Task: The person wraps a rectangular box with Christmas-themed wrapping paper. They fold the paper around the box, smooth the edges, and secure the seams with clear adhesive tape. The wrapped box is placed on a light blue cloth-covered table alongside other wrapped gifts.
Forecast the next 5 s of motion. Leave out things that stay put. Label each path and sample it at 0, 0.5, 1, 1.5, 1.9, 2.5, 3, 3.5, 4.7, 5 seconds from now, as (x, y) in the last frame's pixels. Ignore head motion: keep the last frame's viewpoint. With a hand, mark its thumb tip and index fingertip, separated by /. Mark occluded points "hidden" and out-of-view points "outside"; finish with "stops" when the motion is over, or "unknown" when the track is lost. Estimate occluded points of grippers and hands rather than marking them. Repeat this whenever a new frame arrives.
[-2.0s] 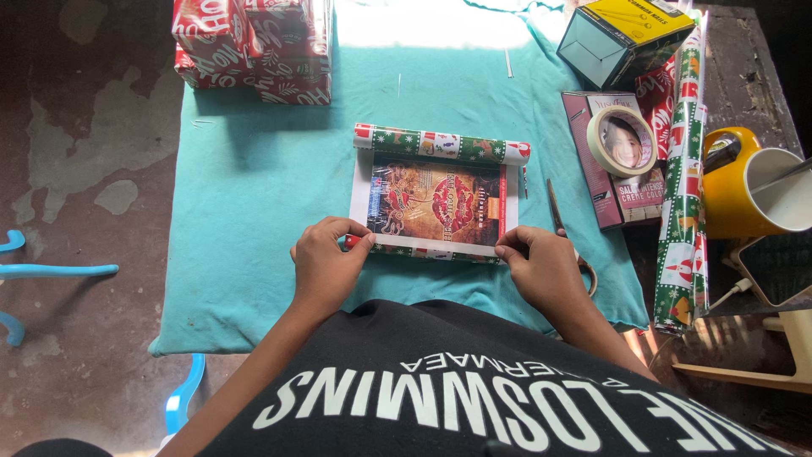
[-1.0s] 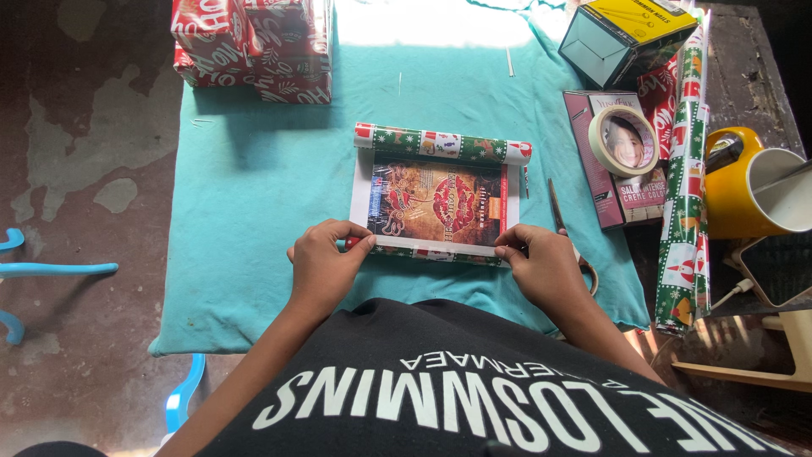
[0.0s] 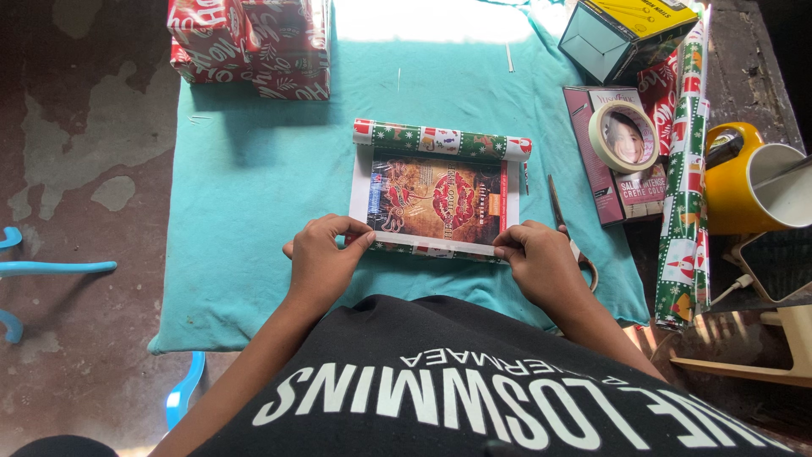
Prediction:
left hand: (369, 239)/(368, 240) (369, 238)/(368, 238) (370, 238)/(369, 239) (371, 236)/(369, 234) (371, 236)/(359, 208) stops
right hand: (499, 250)/(499, 248) (499, 248)/(498, 246) (497, 246)/(500, 245) (506, 243)/(500, 224) (505, 244)/(503, 222) (504, 249)/(508, 226) (502, 242)/(504, 224) (501, 238)/(500, 220) (501, 238)/(510, 214) (501, 239)/(507, 220)

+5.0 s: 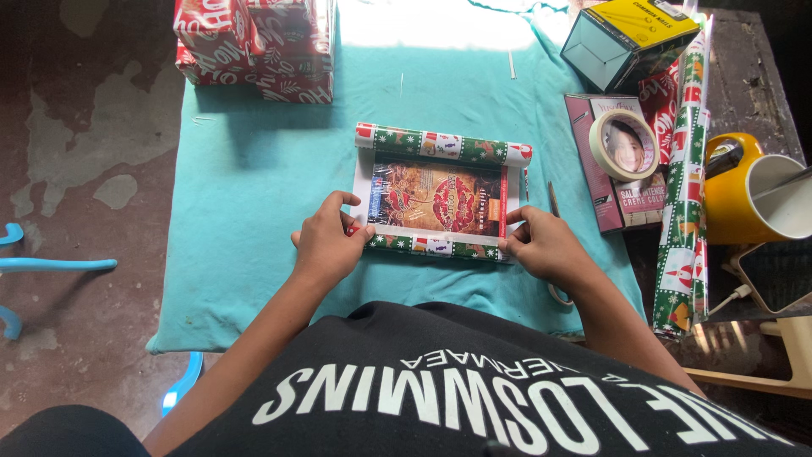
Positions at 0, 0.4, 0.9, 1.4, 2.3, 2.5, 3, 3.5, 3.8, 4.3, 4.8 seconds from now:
flat box with red lips print: (438, 201) (438, 201) (438, 201) (438, 201) (438, 201) (438, 201) (438, 201) (438, 201) (438, 201) (455, 207) (451, 202)
green Christmas wrapping paper sheet: (441, 147) (443, 150) (446, 151) (445, 152) (441, 155) (445, 153) (447, 155) (447, 152) (447, 159) (456, 161) (452, 144)
strip of adhesive tape: (435, 235) (436, 238) (444, 241) (455, 245) (438, 248) (440, 248) (447, 253) (445, 255) (445, 255) (445, 255) (442, 249)
left hand: (371, 230)/(356, 206) (374, 236)/(352, 212) (383, 252)/(414, 249) (434, 274)/(431, 258) (380, 267)/(415, 246) (389, 269)/(421, 247) (416, 276)/(438, 237) (395, 272)/(413, 235) (381, 279)/(398, 241) (396, 247)/(399, 221) (393, 166)/(400, 160)
right hand: (501, 243)/(506, 223) (503, 248)/(510, 226) (503, 251)/(510, 231) (502, 251)/(512, 229) (500, 251)/(505, 235) (506, 251)/(516, 228) (493, 268)/(455, 244) (547, 279)/(504, 253) (552, 288)/(506, 259) (535, 236)/(517, 216) (500, 171)/(492, 172)

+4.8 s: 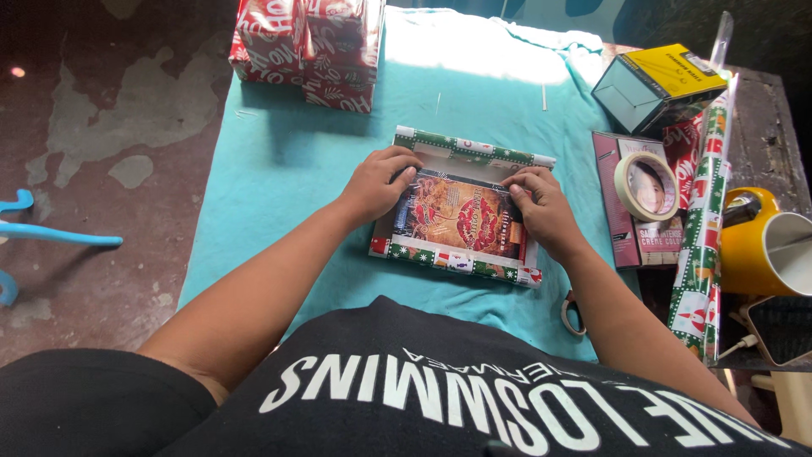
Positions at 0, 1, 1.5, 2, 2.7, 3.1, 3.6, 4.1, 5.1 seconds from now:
flat box with red lips print: (459, 216) (459, 222) (460, 216) (461, 223) (458, 227) (447, 231) hidden hidden hidden
green Christmas wrapping paper sheet: (469, 157) (463, 163) (465, 166) (466, 169) (453, 191) (452, 198) (453, 206) (444, 291) (472, 295)
left hand: (411, 173)/(417, 167) (408, 183)/(414, 177) (472, 273)/(481, 244) (473, 286)/(487, 275) (501, 293)/(505, 279) (504, 281)/(523, 252) (500, 264)/(523, 244) (442, 268)/(488, 247) (451, 289)/(489, 261)
right hand: (512, 188)/(504, 188) (501, 197)/(497, 193) (503, 197)/(497, 192) (507, 196)/(496, 192) (497, 211)/(486, 207) (502, 223)/(486, 220) (506, 222)/(485, 202) (492, 217)/(478, 202) (470, 283)/(461, 280)

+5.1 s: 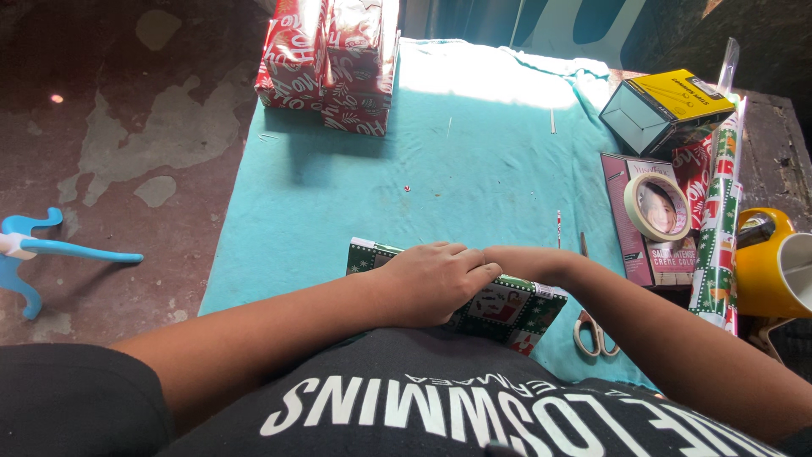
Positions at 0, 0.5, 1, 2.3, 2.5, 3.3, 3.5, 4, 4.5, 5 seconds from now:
flat box with red lips print: hidden hidden hidden (477, 231) (476, 230) (459, 236) (459, 237) (454, 243) (465, 245) (439, 255)
green Christmas wrapping paper sheet: (480, 302) (485, 304) (436, 213) (476, 181) (487, 172) (484, 183) (485, 184) (482, 190) (482, 198) (439, 226)
left hand: (458, 293)/(496, 267) (474, 306)/(491, 278) (491, 268)/(513, 261) (483, 207)/(484, 175) (481, 230)/(483, 192) (477, 214)/(468, 201) (458, 208)/(467, 202) (444, 215)/(464, 206) (446, 214)/(454, 209) (422, 213)/(422, 206)
right hand: (478, 291)/(469, 289) (481, 299)/(471, 285) (509, 238)/(496, 195) (525, 182)/(521, 151) (528, 169)/(521, 134) (513, 144)/(503, 137) (507, 147)/(508, 139) (509, 151)/(508, 146) (523, 174)/(502, 170) (468, 262)/(464, 253)

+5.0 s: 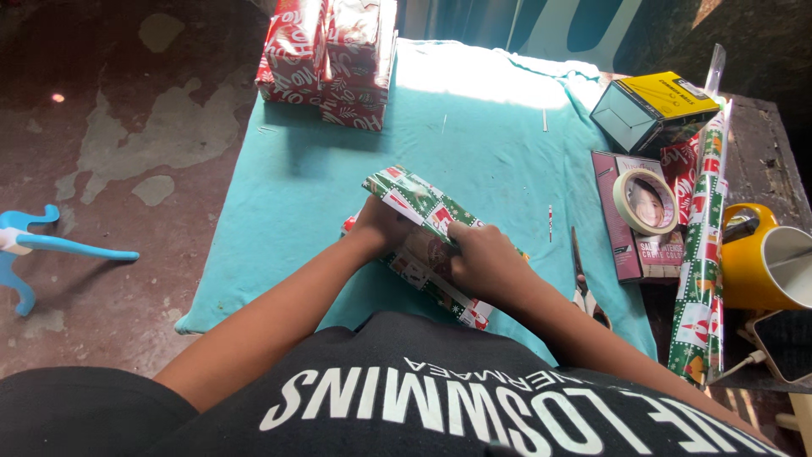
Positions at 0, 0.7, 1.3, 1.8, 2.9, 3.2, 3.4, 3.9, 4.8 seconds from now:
green Christmas wrapping paper sheet: (431, 222) (427, 234) (433, 232) (434, 252) (484, 216) (480, 207) (454, 210) (440, 286) (433, 285)
left hand: (415, 210)/(414, 204) (370, 240)/(386, 253) (400, 247)/(402, 254) (400, 262)/(396, 270) (451, 210)/(425, 200) (447, 201)/(433, 192) (428, 198)/(420, 182) (423, 262)/(425, 243) (401, 247)/(396, 243)
right hand: (460, 255)/(456, 247) (442, 267)/(439, 262) (432, 271)/(439, 254) (458, 226)/(463, 210) (498, 207)/(493, 199) (500, 213)/(493, 208) (531, 198)/(567, 181) (471, 263)/(475, 254) (461, 261)/(472, 259)

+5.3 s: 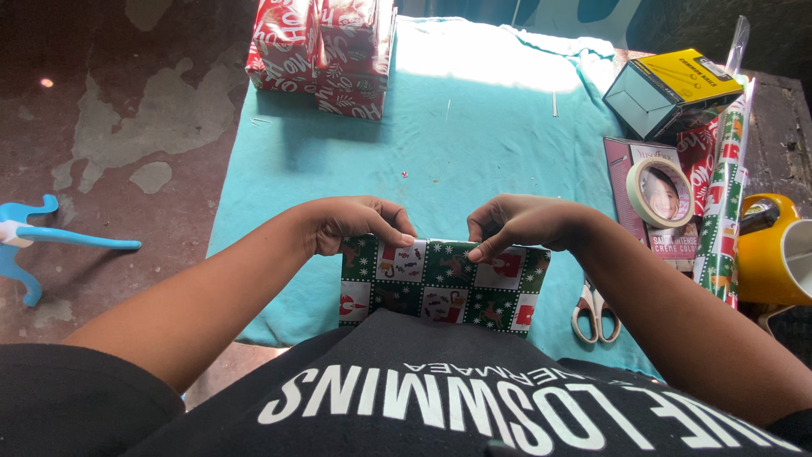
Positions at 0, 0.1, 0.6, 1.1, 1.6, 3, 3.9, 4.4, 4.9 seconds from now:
green Christmas wrapping paper sheet: (443, 284) (444, 284) (450, 203) (437, 186) (439, 193) (450, 181) (466, 250) (444, 282) (438, 284)
left hand: (409, 243)/(407, 240) (408, 237)/(408, 238) (385, 187)/(360, 170) (407, 195)/(408, 190) (413, 200)/(410, 194) (427, 205)/(394, 181) (432, 202)/(443, 215) (423, 240)/(414, 238) (418, 245)/(409, 238)
right hand: (473, 259)/(485, 252) (473, 258)/(484, 251) (502, 193)/(504, 201) (480, 186)/(486, 190) (480, 190)/(480, 199) (488, 185)/(492, 185) (487, 229)/(483, 213) (460, 245)/(461, 234) (453, 240)/(453, 236)

